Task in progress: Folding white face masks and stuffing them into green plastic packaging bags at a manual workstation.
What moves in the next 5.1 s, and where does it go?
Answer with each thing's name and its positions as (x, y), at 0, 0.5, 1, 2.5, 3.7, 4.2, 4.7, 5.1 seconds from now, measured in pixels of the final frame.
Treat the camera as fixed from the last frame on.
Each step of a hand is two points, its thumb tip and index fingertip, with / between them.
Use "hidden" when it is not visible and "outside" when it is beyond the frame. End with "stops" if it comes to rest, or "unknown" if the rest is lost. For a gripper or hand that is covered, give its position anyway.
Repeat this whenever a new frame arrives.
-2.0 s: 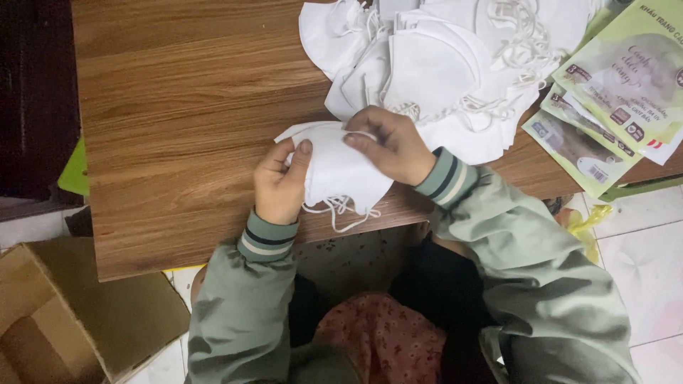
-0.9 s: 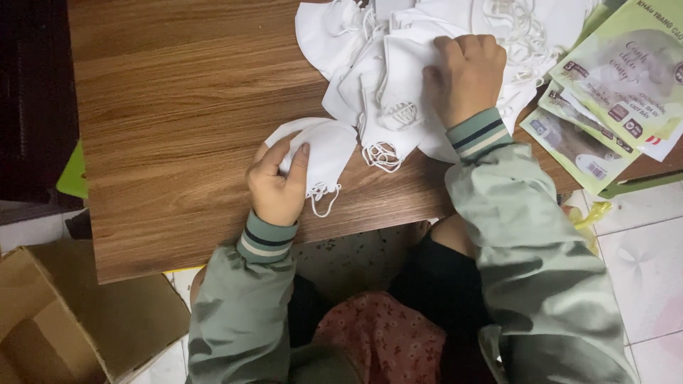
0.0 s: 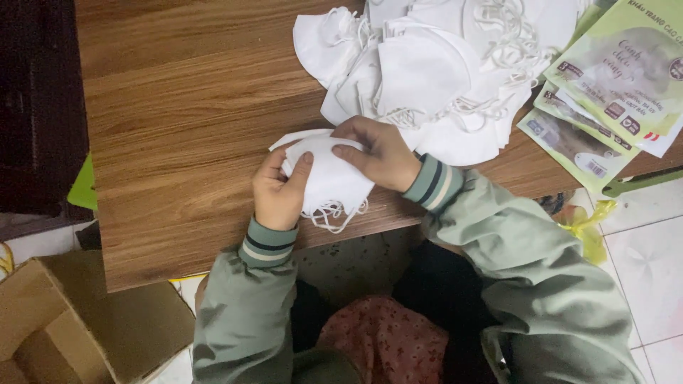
stack of white face masks: (326, 176) (299, 190) (303, 176) (307, 180) (315, 174) (311, 176) stops
left hand: (311, 152)/(306, 144) (271, 166)/(254, 153) (254, 156)/(262, 153) (261, 175)/(270, 144) (281, 145)/(300, 144) (280, 157)/(300, 148) (278, 149)/(300, 138) (286, 138)/(317, 126)
right hand: (336, 147)/(334, 135) (333, 213)/(298, 174) (312, 198)/(315, 150) (299, 183)/(304, 158) (343, 145)/(333, 115) (336, 165)/(327, 125) (334, 177)/(324, 128) (338, 167)/(326, 128)

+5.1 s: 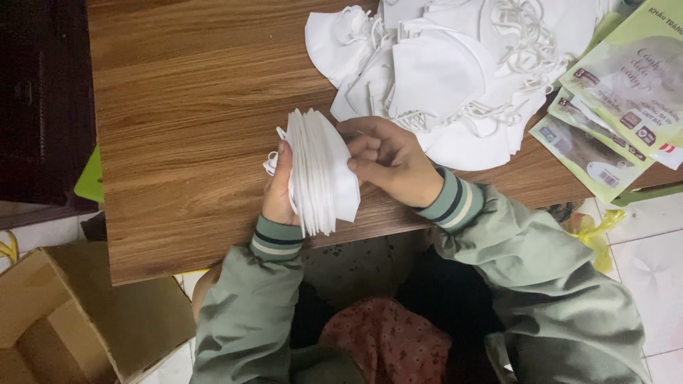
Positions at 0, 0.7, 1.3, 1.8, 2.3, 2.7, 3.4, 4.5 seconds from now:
left hand: (299, 135)/(329, 125) (295, 141)/(323, 132) (288, 153)/(311, 140) (290, 144)/(315, 131) (291, 148)/(313, 137) (290, 143)/(314, 131) (292, 143)/(317, 135) (298, 142)/(324, 130)
right hand: (349, 166)/(338, 127) (342, 181)/(336, 159) (344, 169)/(336, 161) (348, 165)/(343, 116) (337, 177)/(329, 147) (349, 161)/(335, 149) (343, 168)/(332, 146) (342, 173)/(333, 132)

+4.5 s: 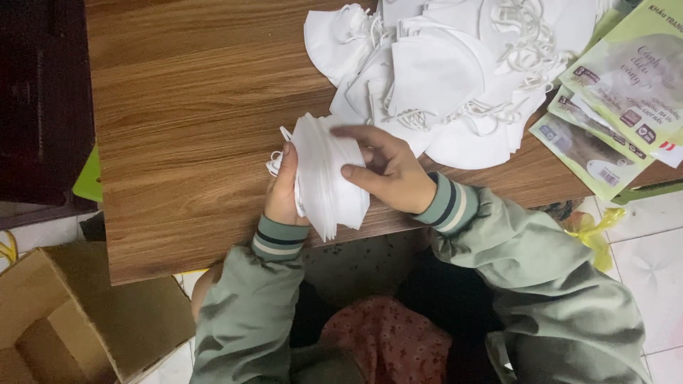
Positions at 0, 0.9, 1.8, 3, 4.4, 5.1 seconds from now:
stack of white face masks: (326, 176) (326, 176) (329, 177) (330, 177) (317, 152) (304, 179)
left hand: (297, 141)/(323, 129) (295, 141)/(319, 128) (291, 147)/(308, 142) (293, 147)/(310, 144) (322, 156)/(303, 128) (310, 185)/(293, 173)
right hand: (341, 172)/(332, 131) (343, 171)/(332, 149) (346, 170)/(333, 143) (347, 166)/(335, 141) (336, 158)/(349, 118) (313, 182)/(313, 135)

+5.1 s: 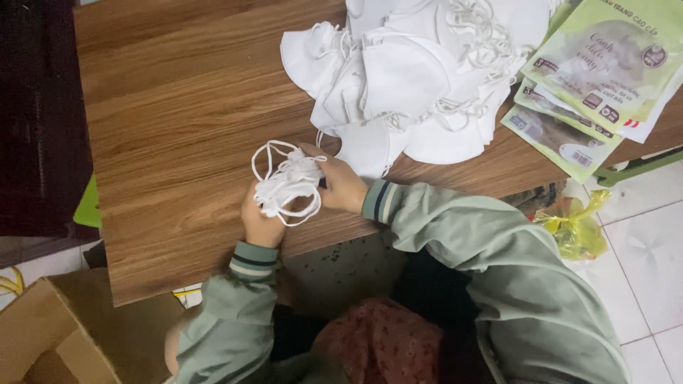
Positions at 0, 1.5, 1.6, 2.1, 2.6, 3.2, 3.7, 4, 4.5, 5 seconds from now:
stack of white face masks: (288, 185) (177, 156) (174, 156) (165, 164) (163, 165) (139, 178) (86, 184) (113, 159) (294, 193) (305, 193)
green plastic packaging bag: (603, 58) (601, 57) (603, 53) (602, 51) (605, 47) (530, 32) (299, 191) (248, 141) (199, 163) (184, 181)
left hand: (295, 191)/(278, 180) (208, 168)/(201, 155) (206, 167)/(196, 154) (197, 175)/(187, 161) (195, 178)/(188, 161) (177, 187)/(161, 172) (125, 185)/(124, 181) (156, 164)/(157, 159) (295, 199)/(296, 185) (215, 216)/(201, 177)
right hand: (296, 186)/(292, 143) (569, 117)/(615, 76) (579, 116)/(613, 77) (593, 128)/(597, 94) (629, 85)/(662, 81) (562, 68)/(549, 27) (309, 154)/(310, 157) (287, 106)/(279, 93) (302, 204)/(281, 174) (305, 195)/(296, 176)

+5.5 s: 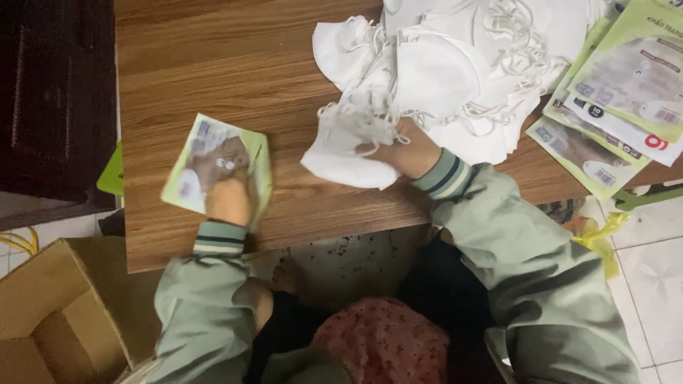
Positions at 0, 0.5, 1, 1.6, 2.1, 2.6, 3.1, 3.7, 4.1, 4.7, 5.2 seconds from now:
stack of white face masks: (350, 153) (297, 181) (309, 178) (305, 191) (291, 179) (297, 185) (300, 188) (261, 183) (256, 174) (184, 122) (187, 120)
green plastic packaging bag: (219, 167) (248, 182) (248, 184) (246, 185) (294, 176) (310, 183) (311, 176) (273, 175) (271, 170) (186, 120) (190, 115)
left hand: (250, 183)/(243, 176) (293, 172)/(283, 163) (267, 172)/(267, 159) (281, 176)/(278, 161) (317, 189)/(320, 169) (350, 209)/(347, 187) (290, 181)/(283, 169) (270, 181)/(260, 180) (266, 178)/(260, 176) (194, 172)/(186, 136) (272, 138)/(270, 120)
right hand: (358, 148)/(356, 127) (297, 177)/(298, 156) (314, 175)/(324, 162) (297, 184)/(304, 177) (298, 185)/(302, 178) (312, 173)/(316, 174) (334, 161)/(335, 166) (263, 183)/(269, 151) (260, 183)/(264, 144) (390, 125)/(385, 103) (382, 157)/(384, 152)

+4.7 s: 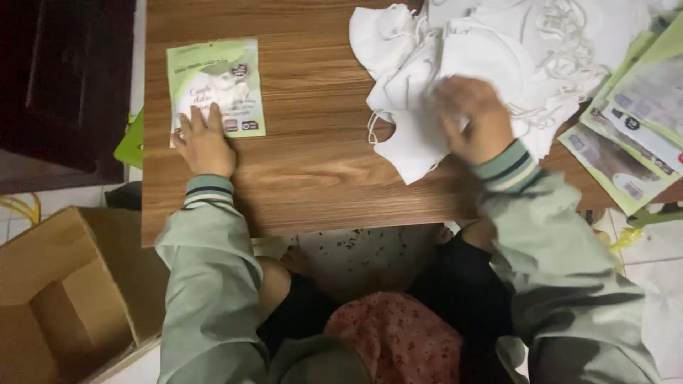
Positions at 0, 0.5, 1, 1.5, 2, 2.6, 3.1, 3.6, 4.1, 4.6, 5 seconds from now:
white folded face mask: (413, 146) (410, 143) (408, 137) (392, 151) (385, 131) (372, 134) (370, 131) (369, 136) (376, 143) (377, 142) (375, 133)
white folded face mask: (480, 64) (480, 64) (480, 64) (480, 64) (480, 64) (465, 76) (459, 81) (404, 142) (397, 149) (394, 145) (384, 130)
left hand: (218, 147)/(213, 109) (304, 118)/(304, 100) (331, 120)/(332, 103) (385, 134)/(393, 124) (369, 114)/(374, 114) (357, 116)/(360, 116) (355, 113)/(357, 113) (370, 117)/(374, 114) (380, 120)/(385, 115) (376, 120)/(380, 117) (363, 117)/(367, 111)
right hand: (434, 115)/(432, 92) (416, 149)/(418, 144) (414, 166)/(409, 158) (395, 131)/(389, 124) (451, 83)/(449, 81) (459, 84)/(477, 35) (467, 69)/(472, 67) (406, 121)/(405, 119) (393, 129)/(394, 128) (398, 118)/(396, 113) (466, 77)/(482, 40)

